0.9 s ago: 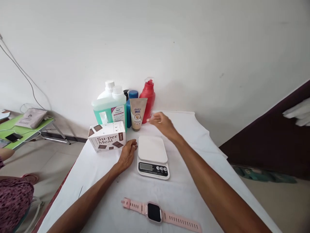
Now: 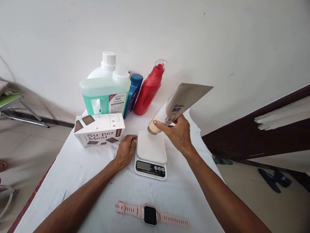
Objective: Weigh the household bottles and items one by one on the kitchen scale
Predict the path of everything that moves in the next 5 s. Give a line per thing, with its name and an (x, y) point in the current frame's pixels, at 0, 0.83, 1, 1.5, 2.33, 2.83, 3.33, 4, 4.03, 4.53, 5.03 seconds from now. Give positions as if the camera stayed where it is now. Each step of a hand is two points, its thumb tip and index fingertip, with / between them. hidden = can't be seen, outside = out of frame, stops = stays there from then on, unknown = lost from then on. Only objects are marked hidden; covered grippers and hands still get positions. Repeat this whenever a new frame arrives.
beige conditioner tube: (178, 106) (171, 128) (169, 127) (169, 127) (168, 130) (193, 118) (180, 94) (176, 88) stops
red OMO detergent bottle: (150, 89) (150, 89) (150, 89) (150, 89) (150, 89) (150, 89) (150, 89) (150, 89) (150, 89) (151, 88) (157, 102)
right hand: (152, 121)/(164, 119) (169, 141)/(175, 134) (195, 146)/(183, 146) (184, 149)/(180, 154) (148, 143)/(167, 136) (166, 127)/(178, 125) (164, 105)/(175, 104) (162, 99)/(172, 98) (162, 100)/(173, 98) (139, 91)/(142, 99) (164, 97)/(168, 109)

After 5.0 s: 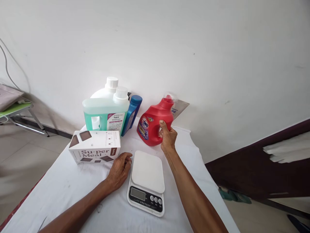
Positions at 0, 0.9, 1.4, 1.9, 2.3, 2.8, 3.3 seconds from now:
red OMO detergent bottle: (155, 123) (181, 153) (178, 155) (175, 157) (175, 157) (175, 157) hidden
right hand: (161, 119)/(165, 130) (210, 159)/(217, 181) (207, 169)/(205, 183) unknown

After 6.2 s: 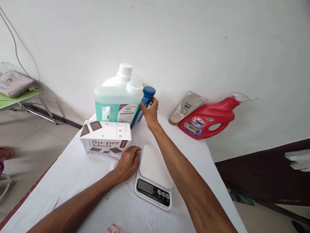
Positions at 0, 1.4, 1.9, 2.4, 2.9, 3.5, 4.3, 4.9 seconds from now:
blue oil bottle: (146, 102) hidden (177, 155) (173, 155) (176, 154) (177, 154) (177, 154) (183, 150)
left hand: (136, 157)/(142, 152) (136, 157)/(142, 153) (136, 157)/(142, 153) (136, 157)/(141, 153) (135, 157)/(141, 153) (135, 157)/(142, 153) (131, 157)/(139, 150) (131, 158)/(138, 157)

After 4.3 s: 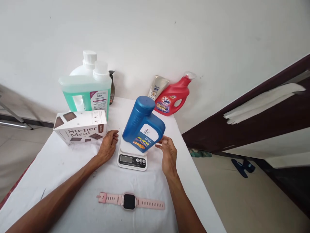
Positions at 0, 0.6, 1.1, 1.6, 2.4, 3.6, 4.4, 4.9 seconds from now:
white Super Meal box: (81, 127) (81, 127) (81, 127) (81, 127) (83, 129) (142, 137) stops
blue oil bottle: (144, 126) (150, 122) (161, 105) (160, 103) (161, 101) stops
left hand: (113, 139)/(119, 132) (113, 139)/(119, 138) (113, 140)/(119, 137) (112, 143)/(119, 138) (115, 146)/(120, 140) (112, 142)/(118, 139) (111, 141)/(116, 138) (99, 144)/(100, 135)
right hand: (162, 138)/(158, 137) (155, 121)/(160, 117) (163, 102)/(169, 104) (158, 106)/(170, 106) (92, 138)/(90, 118) (157, 141)/(159, 127) (166, 143)/(160, 148) (167, 146)/(165, 148)

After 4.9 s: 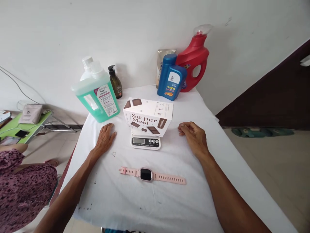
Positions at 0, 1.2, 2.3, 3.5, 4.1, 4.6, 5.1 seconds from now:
white Super Meal box: (148, 117) (149, 110) hidden (173, 67) stops
clear jug of green liquid: (97, 95) (97, 95) (97, 95) (94, 110) (128, 98) (132, 100) (131, 101)
left hand: (114, 133)/(115, 126) (138, 116)/(135, 100) unknown
right hand: (180, 124)/(180, 127) (175, 109)/(175, 118) stops

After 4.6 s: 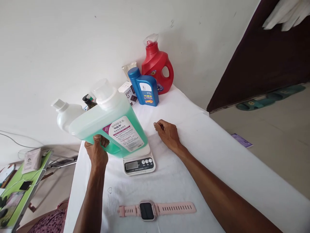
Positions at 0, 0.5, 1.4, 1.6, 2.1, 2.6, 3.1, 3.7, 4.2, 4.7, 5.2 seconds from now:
clear jug of green liquid: (112, 125) (113, 126) (113, 126) (113, 126) (113, 126) (111, 125) (116, 105) (158, 90) (159, 89) stops
white detergent bottle: (68, 115) (68, 115) (68, 115) (68, 115) (68, 115) (68, 115) (68, 115) (68, 115) (68, 115) (68, 115) (63, 131)
right hand: (155, 124)/(158, 131) (155, 124)/(157, 131) (154, 124)/(158, 131) (154, 124)/(158, 131) (154, 124)/(157, 131) (154, 123)/(158, 131) (200, 106)/(178, 120) (200, 107)/(182, 114) (174, 111)/(164, 113) (165, 113)/(160, 116) (166, 113)/(160, 116)

